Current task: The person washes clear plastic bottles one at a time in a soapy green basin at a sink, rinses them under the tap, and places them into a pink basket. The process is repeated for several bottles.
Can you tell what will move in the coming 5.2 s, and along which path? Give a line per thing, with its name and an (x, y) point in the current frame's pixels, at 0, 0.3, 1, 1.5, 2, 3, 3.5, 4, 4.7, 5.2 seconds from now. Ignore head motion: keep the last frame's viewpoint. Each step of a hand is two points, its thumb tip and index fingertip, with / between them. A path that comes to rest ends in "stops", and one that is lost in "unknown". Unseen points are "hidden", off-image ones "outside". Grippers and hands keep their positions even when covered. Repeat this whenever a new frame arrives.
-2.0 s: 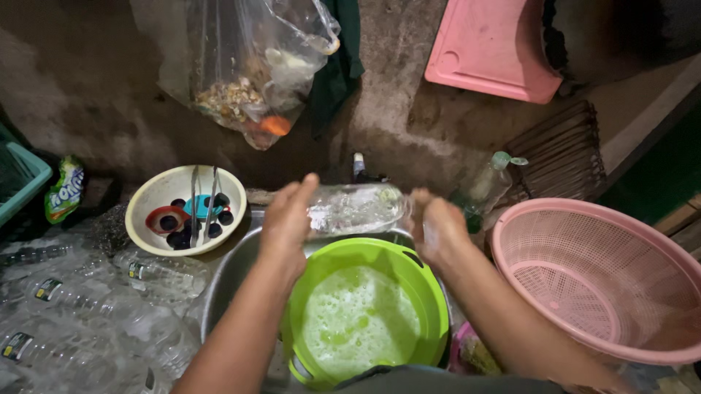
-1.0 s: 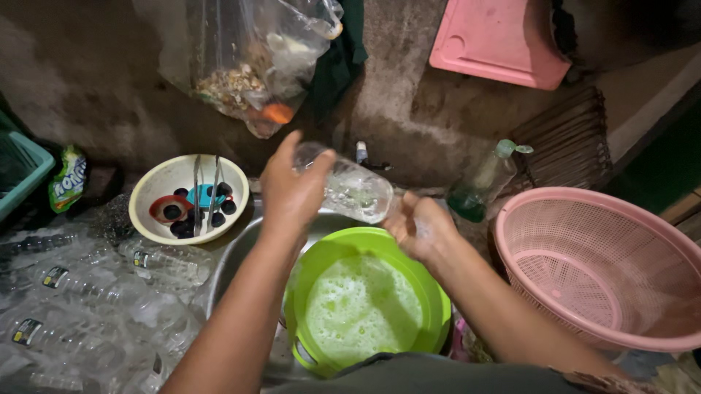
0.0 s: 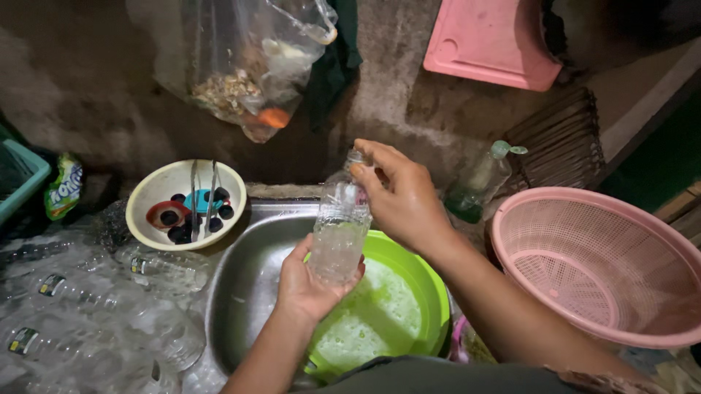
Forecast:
clear plastic bottle: (341, 222) (336, 217) (367, 204) (349, 209) (343, 209) (353, 183) (340, 215) (352, 199) (360, 210) (350, 211)
left hand: (311, 235)/(336, 232) (294, 217)/(318, 217) (377, 196)/(346, 147) (297, 203)/(329, 203) (299, 212)/(319, 210) (304, 165)/(285, 162) (302, 225)/(330, 222) (348, 178)/(310, 155) (315, 209)/(337, 216) (301, 217)/(324, 215)
right hand: (359, 171)/(361, 146) (377, 169)/(386, 139) (392, 229)/(375, 223) (403, 156)/(408, 132) (387, 161)/(400, 129) (408, 161)/(399, 161) (359, 173)/(374, 124) (409, 189)/(390, 192) (409, 152)/(409, 137) (395, 150)/(392, 132)

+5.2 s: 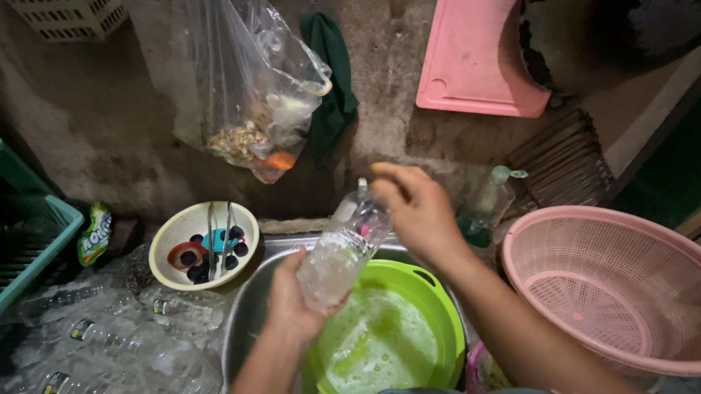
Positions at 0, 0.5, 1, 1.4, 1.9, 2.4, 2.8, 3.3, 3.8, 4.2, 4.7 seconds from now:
clear plastic bottle: (345, 245) (357, 224) (350, 234) (340, 263) (343, 226) (352, 216) (335, 248) (341, 231) (364, 227) (348, 238) (339, 256)
left hand: (301, 253)/(325, 249) (359, 217)/(319, 184) (306, 222)/(311, 219) (317, 276)/(337, 268) (304, 204)/(280, 192) (318, 191)/(294, 175) (303, 256)/(324, 251) (292, 225)/(307, 221) (366, 212)/(328, 179) (290, 235)/(307, 242) (310, 272)/(333, 264)
right hand: (380, 188)/(377, 171) (392, 251)/(371, 246) (410, 187)/(401, 184) (338, 217)/(342, 197) (402, 216)/(393, 209) (408, 219)/(398, 213) (354, 193)/(354, 172) (402, 183)/(394, 176) (382, 244)/(369, 238) (404, 187)/(401, 173) (356, 201)/(351, 183)

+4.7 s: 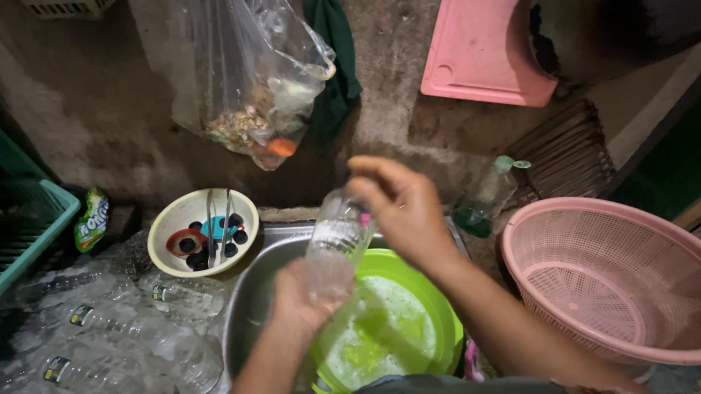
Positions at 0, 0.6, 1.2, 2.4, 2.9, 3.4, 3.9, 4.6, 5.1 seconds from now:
clear plastic bottle: (338, 242) (348, 202) (344, 223) (359, 200) (338, 209) (327, 205) (352, 195) (350, 206) (354, 278)
left hand: (309, 259)/(332, 251) (323, 171)/(310, 153) (286, 232)/(315, 227) (350, 181)/(320, 152) (284, 218)/(311, 208) (277, 196)/(279, 195) (353, 170)/(314, 134) (349, 178)/(308, 149) (343, 293)/(325, 280)
right hand: (357, 186)/(351, 168) (389, 226)/(370, 221) (390, 166)/(389, 150) (396, 230)/(379, 222) (378, 159)/(382, 141) (398, 166)/(389, 164) (381, 224)/(373, 220) (376, 240)/(371, 240) (377, 232)/(381, 238)

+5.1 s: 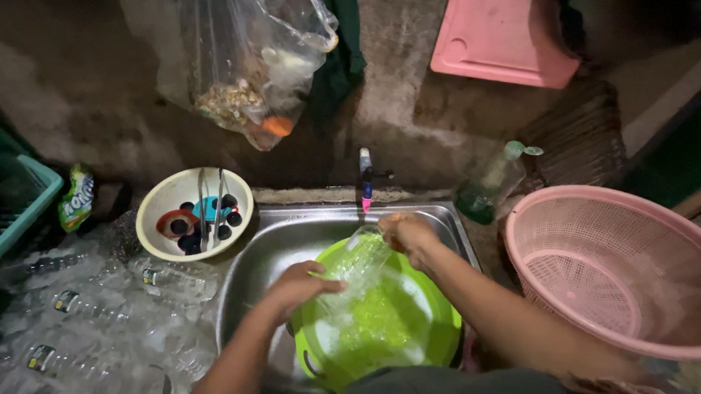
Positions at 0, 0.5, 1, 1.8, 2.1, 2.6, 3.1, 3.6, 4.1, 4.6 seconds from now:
clear plastic bottle: (353, 268) (351, 251) (359, 239) (364, 241) (364, 238) (367, 236) (368, 235) (368, 235) (367, 241) (361, 236)
left hand: (341, 286)/(321, 270) (363, 273)/(333, 244) (372, 263)/(342, 238) (379, 261)/(348, 238) (379, 260)/(348, 236) (381, 257)/(351, 232) (381, 256)/(352, 230) (381, 255)/(351, 228) (378, 263)/(348, 232) (381, 263)/(353, 225)
right hand: (378, 219)/(381, 225) (382, 198)/(391, 174) (386, 191)/(383, 171) (387, 196)/(383, 176) (388, 193)/(383, 176) (390, 196)/(384, 179) (391, 194)/(385, 180) (390, 192)/(385, 182) (403, 185)/(388, 175) (352, 210)/(364, 204)

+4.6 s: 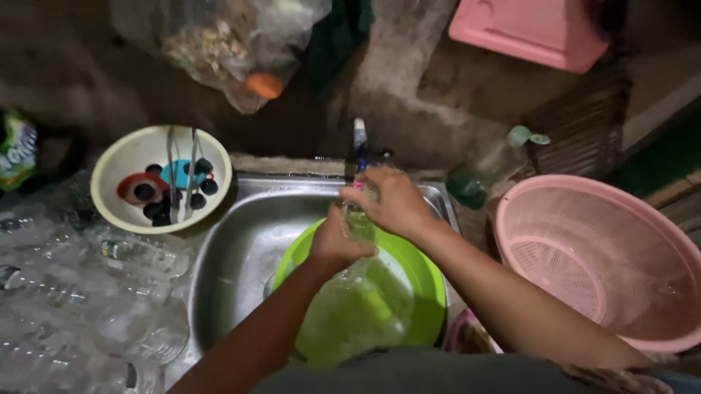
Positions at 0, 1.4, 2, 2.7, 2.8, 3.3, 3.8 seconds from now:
clear plastic bottle: (357, 221) (369, 189) (359, 212) (378, 187) (363, 182) (337, 215) (342, 168)
left hand: (376, 252)/(346, 207) (322, 136)/(303, 134) (304, 219)/(335, 210) (408, 168)/(365, 104) (357, 147)/(313, 109) (304, 225)/(328, 212) (265, 114)/(271, 100)
right hand: (350, 194)/(363, 186) (425, 177)/(410, 189) (396, 132)/(401, 141) (388, 196)/(366, 189) (410, 185)/(383, 177) (370, 162)/(360, 120) (413, 169)/(396, 163)

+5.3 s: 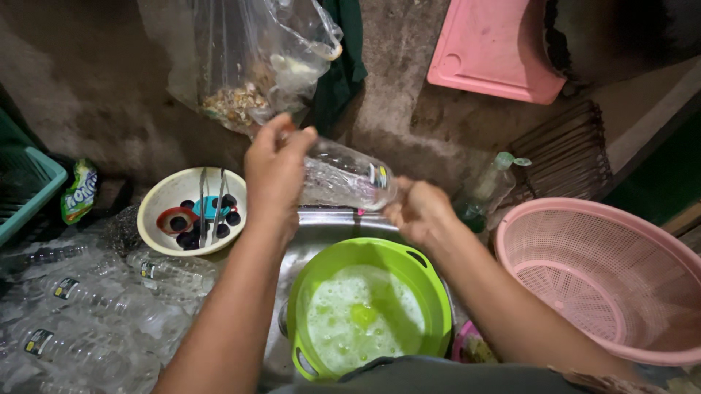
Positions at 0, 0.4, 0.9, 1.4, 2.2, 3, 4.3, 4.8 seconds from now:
clear plastic bottle: (342, 176) (362, 177) (336, 206) (337, 173) (336, 202) (356, 182) (342, 174) (351, 185)
left hand: (310, 132)/(293, 117) (349, 133)/(332, 116) (314, 221)/(334, 215) (290, 130)/(291, 121) (303, 216)/(326, 214) (339, 146)/(325, 131) (318, 136)/(304, 123) (300, 152)/(306, 154)
right hand: (400, 184)/(383, 180) (390, 202)/(370, 195) (356, 148)/(352, 128) (399, 172)/(386, 173) (357, 139)/(356, 122) (383, 217)/(370, 209) (387, 192)/(373, 186) (406, 172)/(392, 168)

